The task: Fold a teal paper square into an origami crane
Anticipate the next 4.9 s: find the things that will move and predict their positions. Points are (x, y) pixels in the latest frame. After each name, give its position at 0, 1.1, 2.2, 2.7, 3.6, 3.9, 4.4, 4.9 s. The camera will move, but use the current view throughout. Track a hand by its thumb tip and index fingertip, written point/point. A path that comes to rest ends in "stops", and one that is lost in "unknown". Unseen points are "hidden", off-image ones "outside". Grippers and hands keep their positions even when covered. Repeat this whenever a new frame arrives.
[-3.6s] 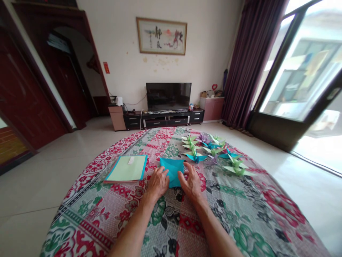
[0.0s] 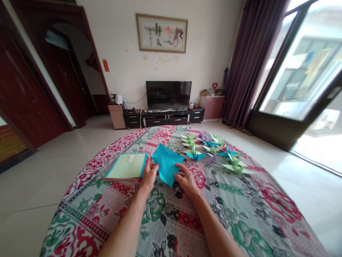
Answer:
teal paper square: (168, 164) (171, 166) (172, 173) (173, 173) (173, 169) stops
left hand: (158, 163)/(153, 155) (163, 170)/(166, 166) (165, 174)/(170, 173) (165, 174)/(168, 176) (168, 174)/(169, 173) (171, 175)/(171, 175) stops
right hand: (176, 174)/(175, 165) (173, 180)/(167, 178) (185, 184)/(177, 182) (185, 182)/(178, 181) (180, 174)/(181, 167) stops

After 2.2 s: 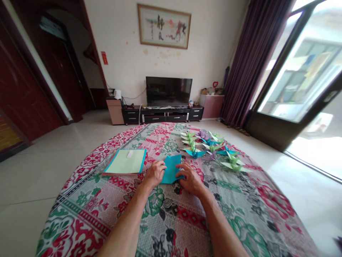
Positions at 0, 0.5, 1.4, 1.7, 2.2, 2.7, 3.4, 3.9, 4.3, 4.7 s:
right hand: (184, 180)/(176, 178) (184, 179)/(178, 178) (179, 170)/(180, 164) (179, 170)/(179, 165) (178, 170)/(179, 166) (178, 170)/(178, 165) (177, 167)/(174, 166) (174, 167)/(175, 166) (172, 167)/(169, 166) (176, 166)/(177, 164)

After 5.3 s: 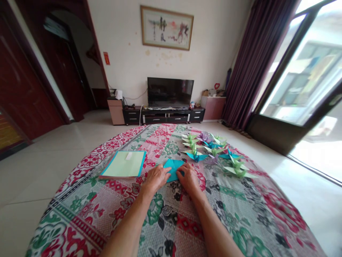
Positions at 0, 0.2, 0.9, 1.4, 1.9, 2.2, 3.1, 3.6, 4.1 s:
left hand: (170, 175)/(170, 172) (170, 174)/(170, 172) (169, 174)/(170, 171) (161, 172)/(165, 169) (153, 184)/(160, 177) (152, 182)/(159, 180) (154, 182)/(157, 182) (152, 181)/(158, 178) (160, 183)/(158, 178)
right hand: (178, 171)/(177, 171) (178, 171)/(175, 167) (176, 172)/(171, 168) (171, 172)/(171, 168) (170, 174)/(171, 168) (169, 172)/(170, 168) (166, 174)/(170, 167) (165, 174)/(169, 169) (171, 173)/(169, 170)

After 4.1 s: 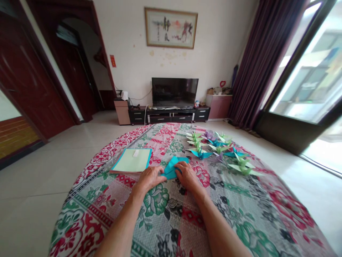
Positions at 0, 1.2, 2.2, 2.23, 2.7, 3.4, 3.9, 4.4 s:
left hand: (166, 179)/(164, 174) (163, 179)/(166, 173) (158, 181)/(162, 178) (158, 181)/(161, 179) (163, 178)/(159, 182) (158, 180)/(159, 179) (159, 175)/(160, 174) (165, 177)/(166, 176)
right hand: (176, 170)/(174, 167) (174, 169)/(175, 166) (169, 171)/(175, 166) (169, 171)/(175, 166) (169, 171)/(175, 167) (169, 171)/(175, 166) (169, 171)/(175, 166) (171, 173)/(175, 165)

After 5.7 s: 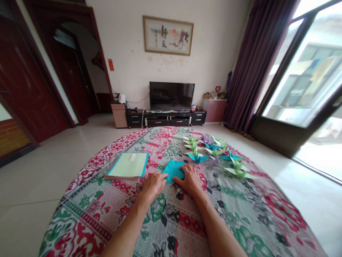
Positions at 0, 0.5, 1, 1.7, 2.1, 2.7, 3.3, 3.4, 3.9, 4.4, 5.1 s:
teal paper square: (174, 171) (174, 171) (174, 171) (172, 169) (172, 169) (172, 171) (167, 182) (167, 182) (169, 170) (166, 166) (167, 170)
left hand: (166, 180)/(167, 175) (166, 181)/(168, 177) (165, 181)/(168, 176) (165, 180)/(166, 174) (166, 182)/(166, 173) (164, 176)/(161, 169) (153, 170)/(158, 159) (153, 173)/(160, 160) (157, 171)/(161, 166) (161, 176)/(167, 173) (153, 176)/(160, 169)
right hand: (175, 178)/(179, 168) (176, 177)/(181, 169) (184, 173)/(184, 171) (171, 178)/(173, 174) (172, 178)/(176, 173) (181, 172)/(182, 172) (183, 175)/(179, 174) (183, 175)/(180, 174) (189, 167)/(186, 162) (172, 180)/(166, 172) (177, 184)/(173, 181)

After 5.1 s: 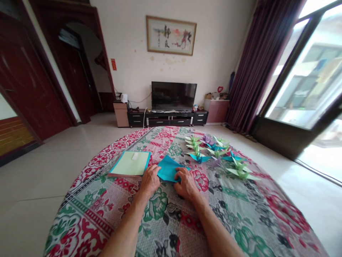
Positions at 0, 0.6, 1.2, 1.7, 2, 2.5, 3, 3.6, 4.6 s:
left hand: (155, 175)/(162, 168) (156, 176)/(162, 171) (153, 178)/(162, 175) (158, 182)/(164, 184) (155, 181)/(163, 182) (156, 180)/(162, 182) (158, 172)/(162, 170) (159, 170)/(163, 170) (162, 170)/(162, 167)
right hand: (179, 183)/(175, 180) (180, 179)/(176, 173) (181, 177)/(179, 175) (181, 180)/(179, 173) (184, 180)/(177, 178) (184, 183)/(177, 182) (183, 184)/(178, 182) (185, 182)/(178, 182) (179, 189)/(170, 190)

